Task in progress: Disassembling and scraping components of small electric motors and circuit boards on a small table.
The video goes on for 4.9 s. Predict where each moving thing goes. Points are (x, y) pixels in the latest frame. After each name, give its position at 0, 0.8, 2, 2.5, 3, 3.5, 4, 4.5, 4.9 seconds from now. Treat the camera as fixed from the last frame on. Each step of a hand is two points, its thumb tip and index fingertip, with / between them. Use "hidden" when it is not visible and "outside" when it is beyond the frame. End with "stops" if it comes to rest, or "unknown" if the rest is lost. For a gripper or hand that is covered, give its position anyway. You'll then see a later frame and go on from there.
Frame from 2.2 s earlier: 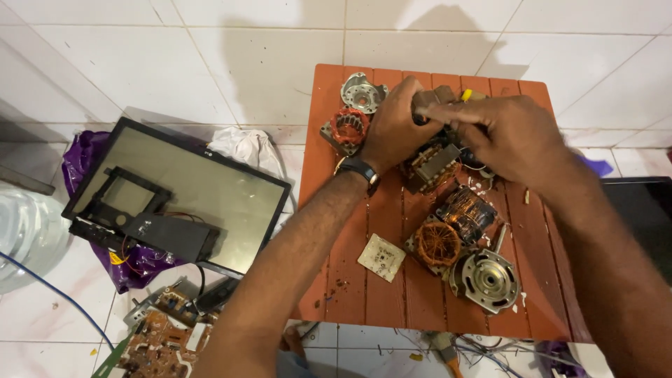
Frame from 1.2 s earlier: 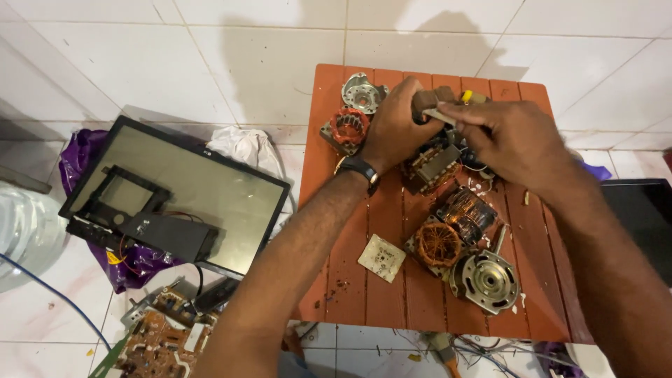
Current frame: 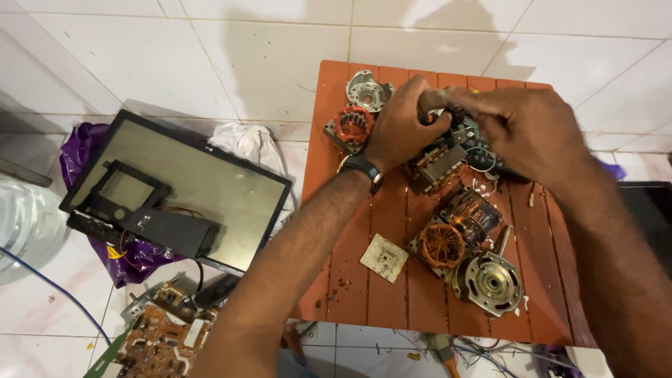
metal scraping knife: (449, 99) (442, 111) (445, 104) (444, 104) (466, 87) (440, 104) (445, 107) (449, 96) (449, 100)
right hand: (476, 119)/(443, 99) (477, 120)/(447, 98) (477, 123)/(443, 102) (472, 119)/(446, 94) (476, 116)/(449, 89) (471, 123)/(440, 96) (468, 119)/(439, 96) (466, 113)/(442, 89) (461, 112)/(439, 89)

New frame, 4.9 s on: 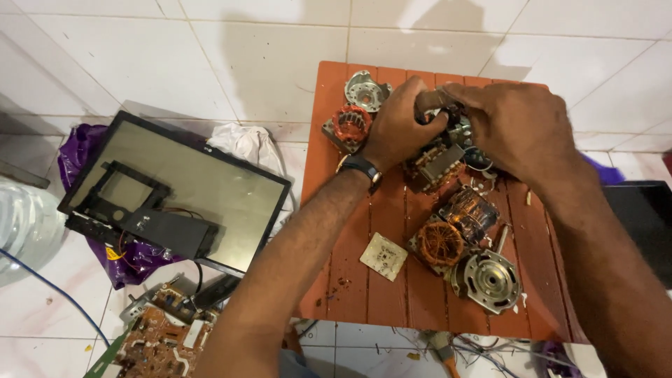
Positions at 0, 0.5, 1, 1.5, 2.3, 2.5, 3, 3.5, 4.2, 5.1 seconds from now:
metal scraping knife: (449, 99) (442, 100) (446, 102) (457, 96) (440, 102) (440, 103) (454, 100) (456, 95) (456, 95) (480, 94)
right hand: (461, 110)/(439, 88) (460, 109)/(439, 86) (466, 112)/(443, 90) (468, 115)/(446, 92) (474, 116)/(444, 96) (470, 117)/(444, 97) (467, 115)/(445, 94) (468, 105)/(447, 86) (474, 104)/(450, 84) (499, 103)/(472, 79)

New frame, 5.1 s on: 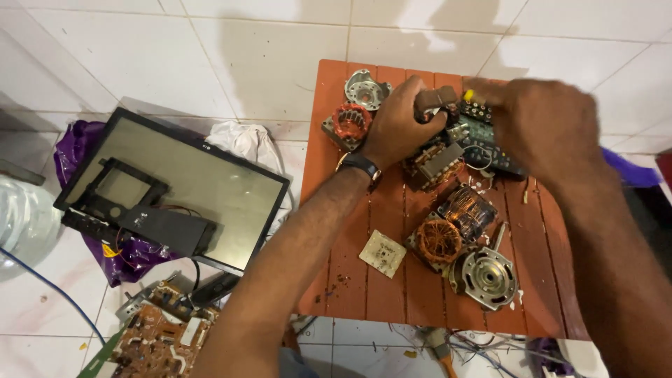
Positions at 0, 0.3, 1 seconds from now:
metal scraping knife: (478, 96) (455, 102) (484, 87)
right hand: (496, 104)/(470, 81) (500, 99)/(481, 91) (499, 94)/(499, 56)

